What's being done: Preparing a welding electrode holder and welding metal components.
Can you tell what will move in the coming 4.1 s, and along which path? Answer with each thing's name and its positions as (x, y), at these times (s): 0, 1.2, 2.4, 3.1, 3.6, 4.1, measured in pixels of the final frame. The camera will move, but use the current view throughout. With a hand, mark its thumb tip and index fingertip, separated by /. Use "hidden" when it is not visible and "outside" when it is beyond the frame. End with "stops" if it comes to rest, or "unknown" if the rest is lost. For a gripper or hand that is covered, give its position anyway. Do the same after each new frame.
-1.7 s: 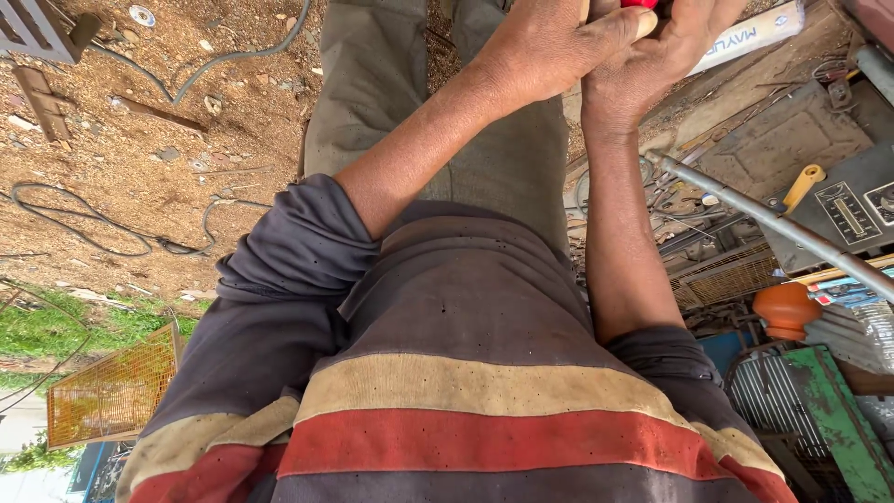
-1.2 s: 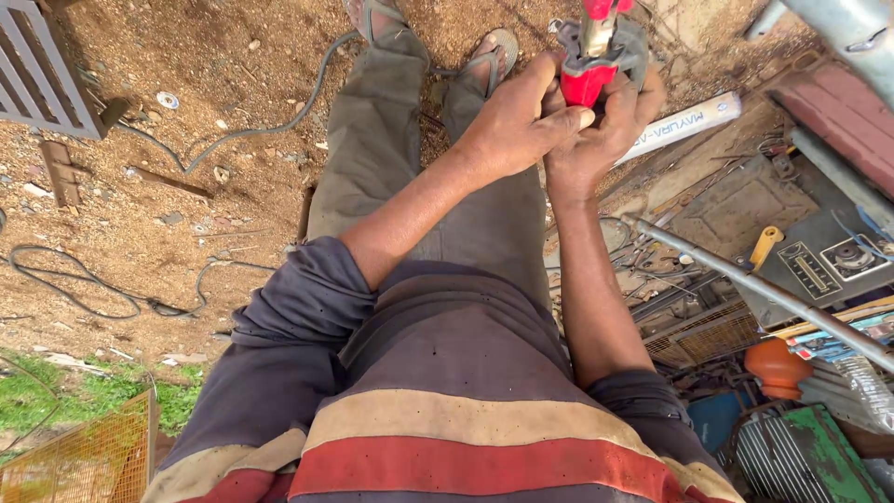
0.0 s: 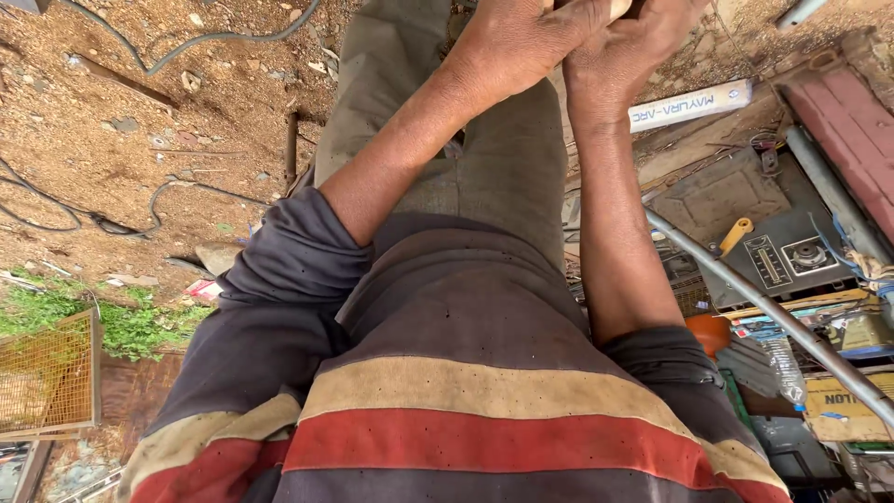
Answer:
red welding electrode holder: hidden outside (603, 36) hidden hidden hidden
left hand: (596, 8)/(579, 22) outside (604, 98)/(588, 33) outside outside outside
right hand: outside outside (562, 55)/(611, 24) unknown

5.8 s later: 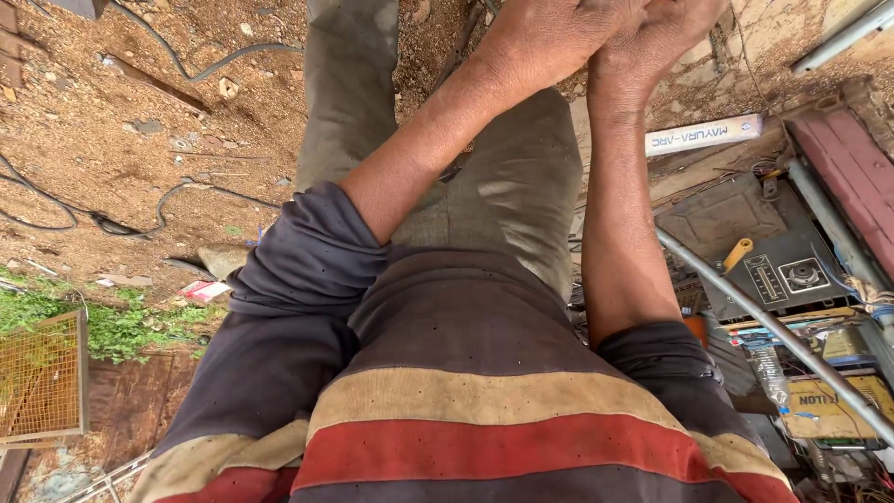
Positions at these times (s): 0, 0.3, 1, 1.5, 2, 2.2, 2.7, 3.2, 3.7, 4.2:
left hand: (633, 4)/(622, 11) outside/(623, 1) outside (646, 10)/outside outside/(619, 4) outside outside outside outside outside

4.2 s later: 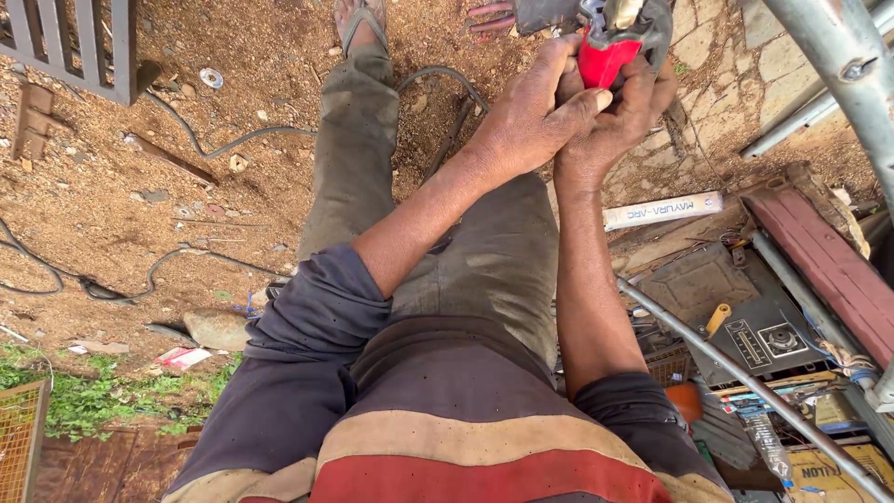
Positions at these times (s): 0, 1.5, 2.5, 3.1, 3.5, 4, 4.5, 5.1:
red welding electrode holder: (609, 50) (603, 51) hidden (623, 76) (597, 130) (519, 54) (508, 4) outside
left hand: (606, 101)/(586, 37) (600, 103)/(584, 42) (585, 97)/(568, 113) (613, 115)/(598, 47) (600, 176)/(580, 122) (520, 89)/(501, 38) (496, 29)/(504, 14) (498, 6)/outside
right hand: (580, 66)/(618, 52) (570, 68)/(609, 55) (579, 90)/(604, 75) (588, 86)/(624, 72) (565, 139)/(600, 115) (499, 52)/(536, 36) (504, 23)/outside outside

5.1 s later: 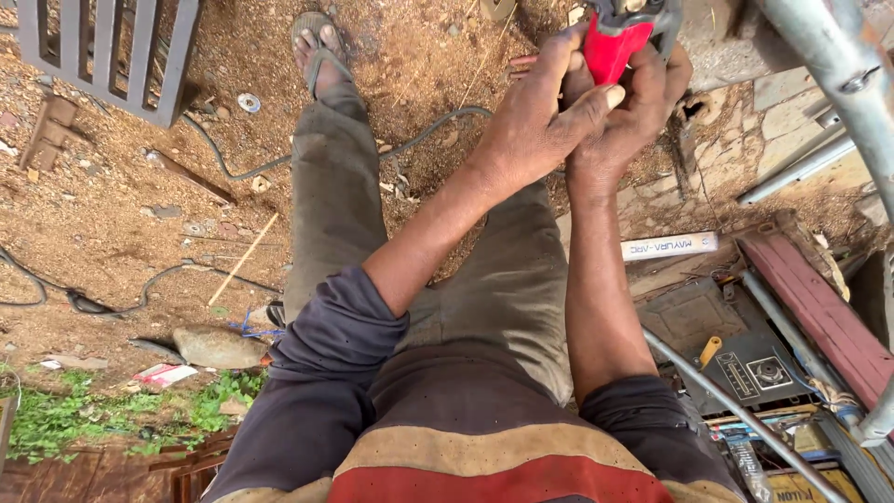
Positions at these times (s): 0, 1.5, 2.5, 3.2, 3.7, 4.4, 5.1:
red welding electrode holder: (615, 42) hidden (544, 69) (560, 55) (553, 54) (545, 53) (521, 97)
left hand: (615, 100)/(587, 22) (542, 157)/(534, 151) (534, 116)/(531, 50) (534, 113)/(535, 26) (528, 121)/(521, 108) (525, 114)/(520, 35) (521, 123)/(517, 73)
right hand: (578, 56)/(620, 36) (539, 121)/(551, 135) (520, 72)/(558, 62) (518, 69)/(553, 59) (523, 107)/(546, 93) (509, 61)/(547, 52) (513, 94)/(553, 83)

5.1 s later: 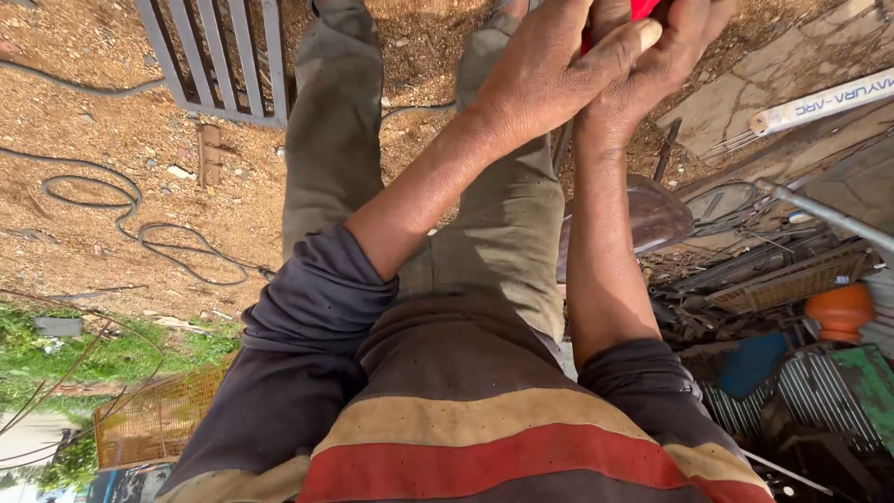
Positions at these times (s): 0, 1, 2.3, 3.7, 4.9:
red welding electrode holder: (638, 8) outside outside outside outside
right hand: (628, 7)/outside outside outside outside outside

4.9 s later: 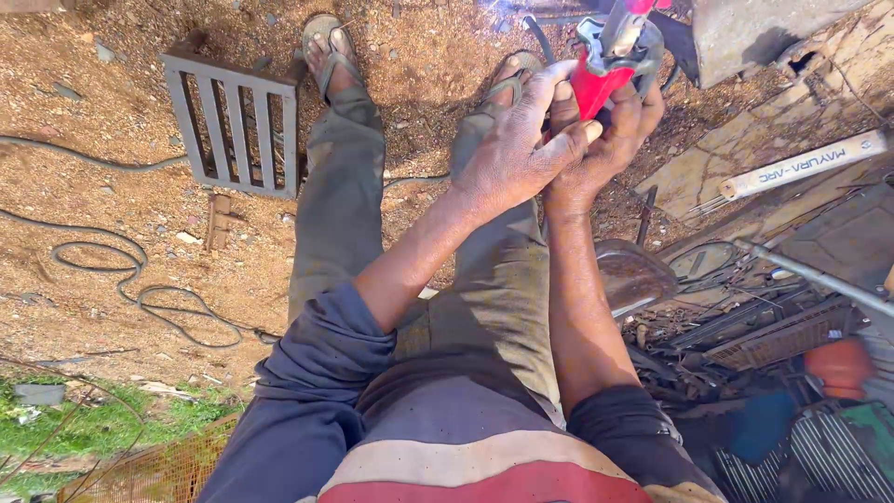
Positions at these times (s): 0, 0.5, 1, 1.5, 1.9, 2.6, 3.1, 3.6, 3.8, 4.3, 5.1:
red welding electrode holder: (603, 75) (609, 104) (569, 77) (527, 49) (490, 25) (500, 27) (491, 19) (493, 15) (521, 49) (490, 95) (511, 25)
left hand: (595, 132)/(569, 56) (592, 149)/(575, 86) (488, 117)/(486, 92) (492, 104)/(489, 62) (491, 89)/(460, 20) (499, 97)/(472, 30) (492, 86)/(466, 22) (495, 84)/(465, 15) (513, 91)/(494, 39) (500, 103)/(503, 83) (502, 90)/(473, 17)
right hand: (565, 86)/(604, 70) (574, 114)/(610, 95) (513, 101)/(522, 83) unknown

